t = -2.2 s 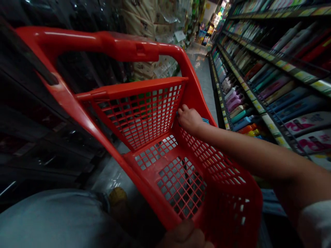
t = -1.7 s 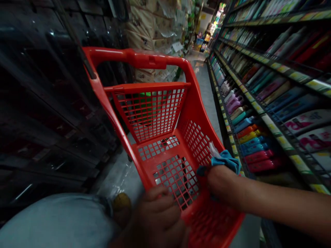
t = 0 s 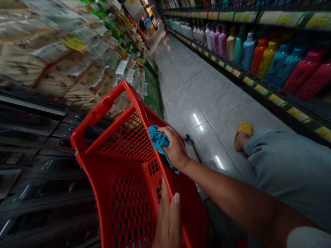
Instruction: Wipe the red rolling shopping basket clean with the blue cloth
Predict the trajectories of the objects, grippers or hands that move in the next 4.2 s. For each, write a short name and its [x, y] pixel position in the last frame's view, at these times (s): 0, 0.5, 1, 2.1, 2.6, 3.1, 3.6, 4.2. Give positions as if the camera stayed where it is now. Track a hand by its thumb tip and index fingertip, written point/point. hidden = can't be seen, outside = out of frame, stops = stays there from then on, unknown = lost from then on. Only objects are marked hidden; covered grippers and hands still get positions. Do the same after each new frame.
red rolling shopping basket: [140, 176] [144, 164] [152, 166] [157, 150] [153, 150] [149, 154] [145, 158] [110, 180]
blue cloth: [159, 142] [174, 146] [191, 185] [202, 161] [192, 120] [193, 114] [198, 121] [171, 120]
left hand: [176, 224]/[174, 200] [176, 201]/[167, 175] [178, 187]/[172, 164] [167, 207]/[164, 184] [159, 208]/[159, 188] unknown
right hand: [164, 141]/[160, 132] [175, 155]/[173, 146] [197, 197]/[192, 182] [203, 145]/[203, 145] [192, 122]/[192, 111] [199, 116]/[200, 101] [204, 117]/[205, 106] [168, 113]/[168, 114]

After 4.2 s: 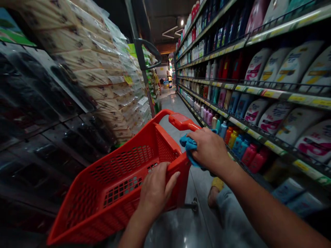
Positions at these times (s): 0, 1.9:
red rolling shopping basket: [137, 172] [157, 174]
blue cloth: [190, 147] [218, 135]
right hand: [191, 144]/[189, 144] [204, 126]/[205, 125]

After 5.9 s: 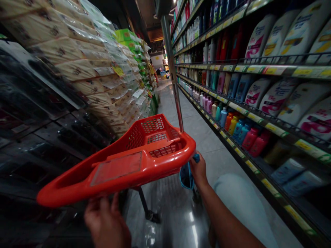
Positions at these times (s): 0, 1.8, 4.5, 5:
red rolling shopping basket: [142, 155] [135, 165] [134, 176] [144, 168]
blue cloth: [188, 172] [168, 177] [208, 159] [214, 175]
left hand: [114, 196]/[109, 189] [126, 195]/[119, 182] unknown
right hand: [188, 154]/[188, 153] [165, 181]/[164, 169] [202, 145]/[202, 145] [209, 156]/[210, 154]

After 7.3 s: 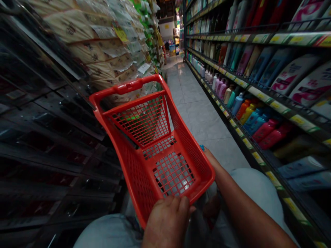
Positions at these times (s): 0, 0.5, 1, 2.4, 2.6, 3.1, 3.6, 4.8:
red rolling shopping basket: [158, 148] [153, 157] [150, 163] [118, 154] [121, 155] [120, 165] [121, 176] [145, 194]
blue cloth: [202, 148] [197, 144] [191, 140] [156, 129] [157, 148] [173, 149] [180, 157] outside
left hand: [184, 209]/[185, 213] [190, 229]/[195, 214] [79, 178]/[112, 177] [75, 165]/[102, 175] [77, 166]/[103, 175] [79, 171]/[105, 178] [82, 174]/[108, 180] outside/[135, 236]
right hand: [192, 149]/[193, 152] [186, 143]/[190, 145] [178, 133]/[180, 132] [159, 133]/[156, 128] [155, 154]/[152, 151] [168, 153]/[168, 152] [172, 170]/[172, 167] outside

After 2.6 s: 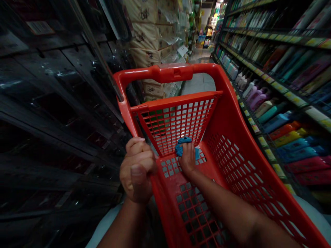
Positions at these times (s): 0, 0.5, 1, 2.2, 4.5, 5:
red rolling shopping basket: [189, 162] [194, 181] [202, 205] outside [215, 186] [261, 180]
blue cloth: [185, 147] [204, 153] [216, 167] outside outside [238, 207]
left hand: [132, 168]/[153, 181] [139, 180]/[156, 189] [147, 189]/[162, 195] outside unknown
right hand: [181, 152]/[178, 148] [197, 156]/[195, 155] [203, 179]/[201, 174] outside [290, 242]/[270, 228] [235, 184]/[233, 181]

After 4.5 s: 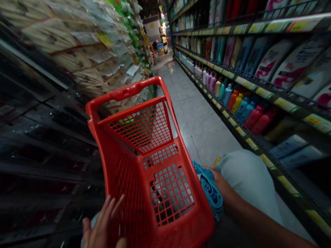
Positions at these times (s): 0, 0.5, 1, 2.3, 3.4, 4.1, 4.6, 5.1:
red rolling shopping basket: [153, 162] [159, 146] [156, 136] [152, 139] [154, 133] [144, 136] [136, 135] [134, 137]
blue cloth: [209, 189] [190, 171] [187, 181] [179, 121] [189, 118] [193, 108] [210, 105] [214, 98]
right hand: [196, 174]/[196, 173] [186, 156]/[185, 155] [186, 172]/[184, 166] [176, 124]/[174, 117] [190, 109]/[191, 103] [193, 101]/[194, 90] [199, 91]/[197, 94] [194, 92]/[189, 91]

